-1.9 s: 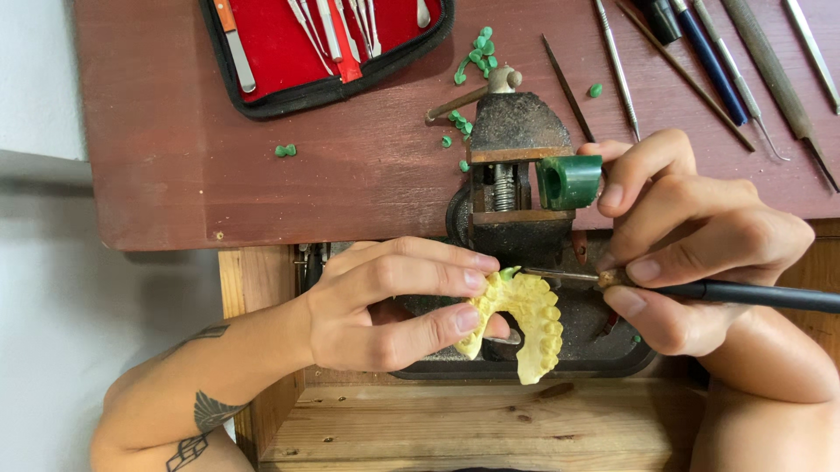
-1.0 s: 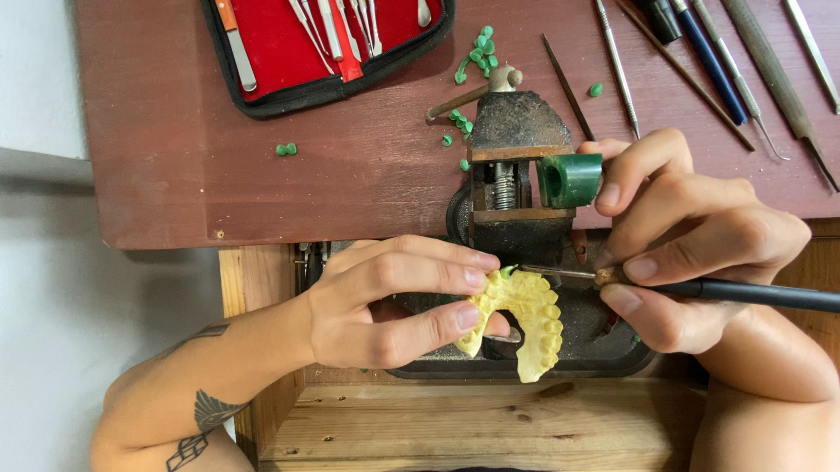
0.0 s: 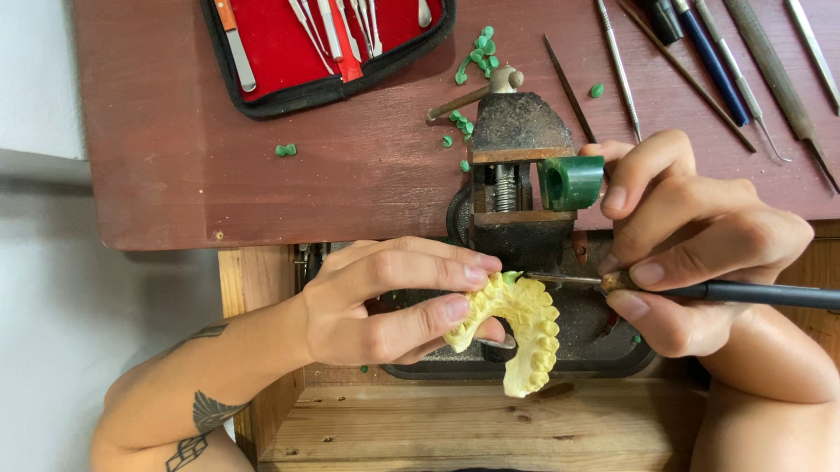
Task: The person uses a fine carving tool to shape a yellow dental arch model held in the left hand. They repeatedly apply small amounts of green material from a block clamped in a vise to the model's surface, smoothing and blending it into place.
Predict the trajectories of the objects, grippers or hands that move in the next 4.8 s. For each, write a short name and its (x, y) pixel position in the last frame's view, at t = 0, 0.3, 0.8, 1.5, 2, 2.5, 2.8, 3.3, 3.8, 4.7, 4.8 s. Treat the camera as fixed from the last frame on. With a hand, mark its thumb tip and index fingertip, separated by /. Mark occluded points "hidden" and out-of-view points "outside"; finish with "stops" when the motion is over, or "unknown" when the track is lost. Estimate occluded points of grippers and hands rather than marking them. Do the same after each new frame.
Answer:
gray-handled electric wax carving pen: (706, 290) (706, 290) (708, 283) (711, 278) (709, 275) (708, 272) (709, 270) (708, 269) (723, 264) (781, 161) (778, 159)
left hand: (497, 335)/(459, 310) (499, 331)/(463, 310) (495, 327)/(461, 312) (498, 325)/(461, 315) (495, 321)/(461, 313) (496, 320)/(463, 314) (495, 320)/(462, 314) (496, 321)/(461, 313) (498, 333)/(461, 304) (488, 305)/(460, 300) (483, 298)/(460, 299)
right hand: (621, 291)/(655, 279) (619, 288)/(655, 277) (624, 283)/(662, 271) (634, 278)/(670, 265) (631, 277)/(665, 263) (634, 274)/(662, 258) (633, 270)/(665, 255) (632, 275)/(661, 259) (646, 269)/(676, 247) (720, 188)/(737, 147) (724, 188)/(741, 143)

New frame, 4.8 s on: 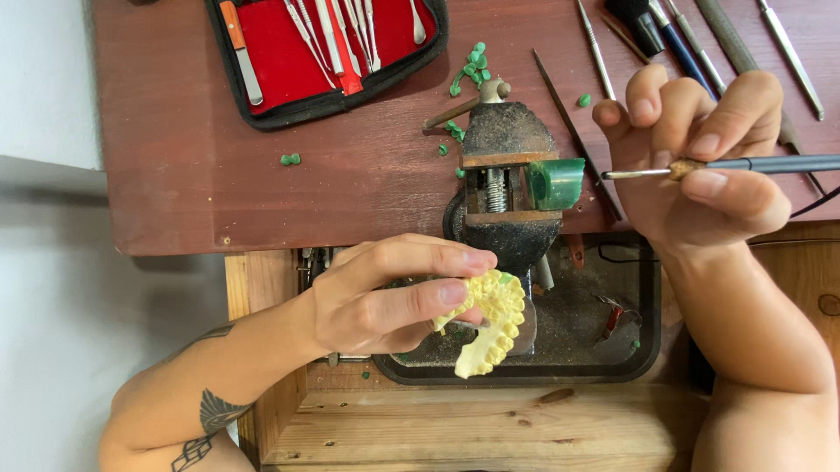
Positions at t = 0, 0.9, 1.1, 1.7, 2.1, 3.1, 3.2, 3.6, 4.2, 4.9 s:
yellow dental arch model: (500, 307) (499, 307) (498, 307) (499, 307) (493, 307) (431, 285) (458, 297) (487, 321) (475, 319) (480, 317)
gray-handled electric wax carving pen: (747, 164) (732, 170) stops
left hand: (476, 297)/(450, 294) (479, 298)/(468, 287) (472, 289)/(468, 285) (475, 294)/(468, 287) (468, 296)/(464, 298) (393, 371)/(410, 321) (433, 400)/(459, 351) (475, 345)/(490, 324) (467, 344)/(478, 302) (483, 377)/(484, 296)
right hand: (699, 192)/(712, 149) (680, 198)/(698, 160) stops

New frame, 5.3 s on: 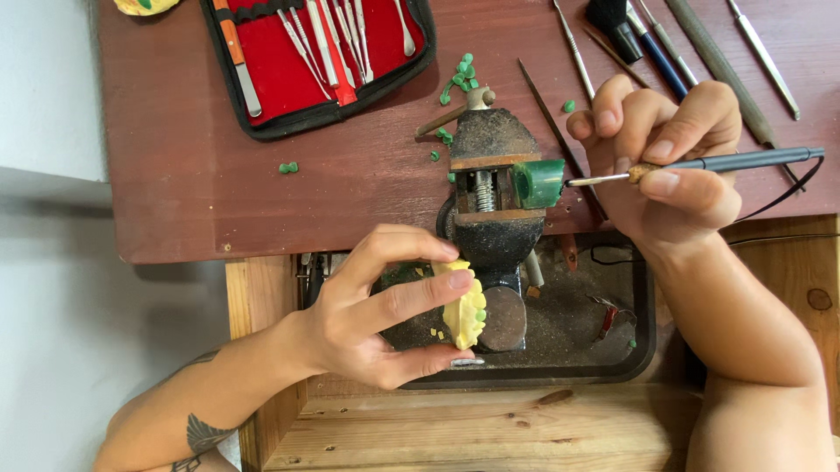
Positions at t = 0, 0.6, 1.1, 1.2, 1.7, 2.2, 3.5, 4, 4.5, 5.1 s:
yellow dental arch model: (463, 307) (461, 301) (461, 301) (461, 301) (461, 300) (460, 299) (458, 288) stops
gray-handled electric wax carving pen: (698, 164) (700, 164) (701, 166) (703, 165) (699, 164) (699, 163) (651, 292) (642, 289) stops
left hand: (465, 353)/(462, 282) (465, 350)/(461, 271) (467, 354)/(459, 269) (468, 352)/(461, 268) (469, 351)/(459, 268) (469, 351)/(459, 268) (462, 339)/(453, 255) (464, 337)/(457, 259) stops
right hand: (657, 189)/(669, 153) (655, 187)/(671, 154) (658, 190)/(671, 154) (655, 192)/(671, 156) (654, 187)/(670, 151) (654, 189)/(670, 153) (579, 303)/(604, 288) (574, 306)/(595, 290) stops

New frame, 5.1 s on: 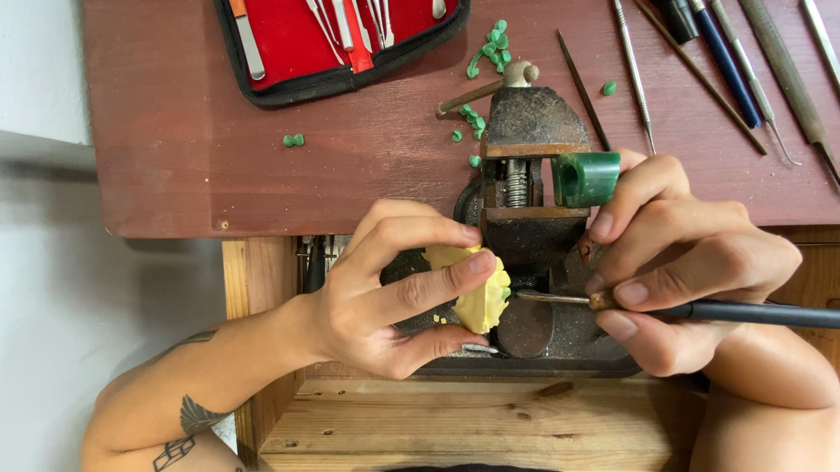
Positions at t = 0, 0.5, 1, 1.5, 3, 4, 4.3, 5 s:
gray-handled electric wax carving pen: (693, 309) (691, 311) (690, 312) (690, 311) (776, 178) stops
right hand: (609, 318)/(635, 305) (608, 321)/(635, 308) (603, 317)/(631, 310) (604, 318)/(633, 306) (714, 202)/(736, 166) stops

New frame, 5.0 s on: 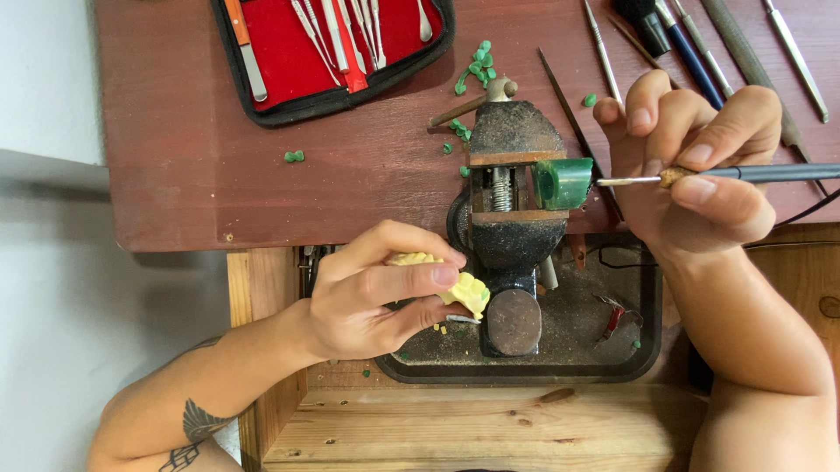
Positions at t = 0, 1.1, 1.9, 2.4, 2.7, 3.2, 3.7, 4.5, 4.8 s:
yellow dental arch model: (458, 286) (453, 305) (454, 305) (454, 306) (454, 307) (453, 307) (453, 306) (454, 307) (452, 297)
gray-handled electric wax carving pen: (738, 173) (659, 308) (656, 310) (655, 309) (654, 309) (656, 308) (654, 307) (674, 295) (758, 200)
left hand: (446, 308)/(451, 272) (431, 321)/(438, 290) (432, 318)/(440, 292) (432, 319)/(444, 292) (431, 319)/(442, 293) (429, 321)/(444, 294) (431, 319)/(442, 293) (429, 322)/(440, 296) (431, 310)/(438, 277)
right hand: (686, 196)/(704, 161) (580, 322)/(607, 307) (575, 322)/(604, 311) (574, 322)/(603, 310) (574, 322)/(603, 310) (577, 324)/(608, 310) (579, 322)/(606, 307) (594, 307)/(622, 288) (710, 223)/(726, 184)

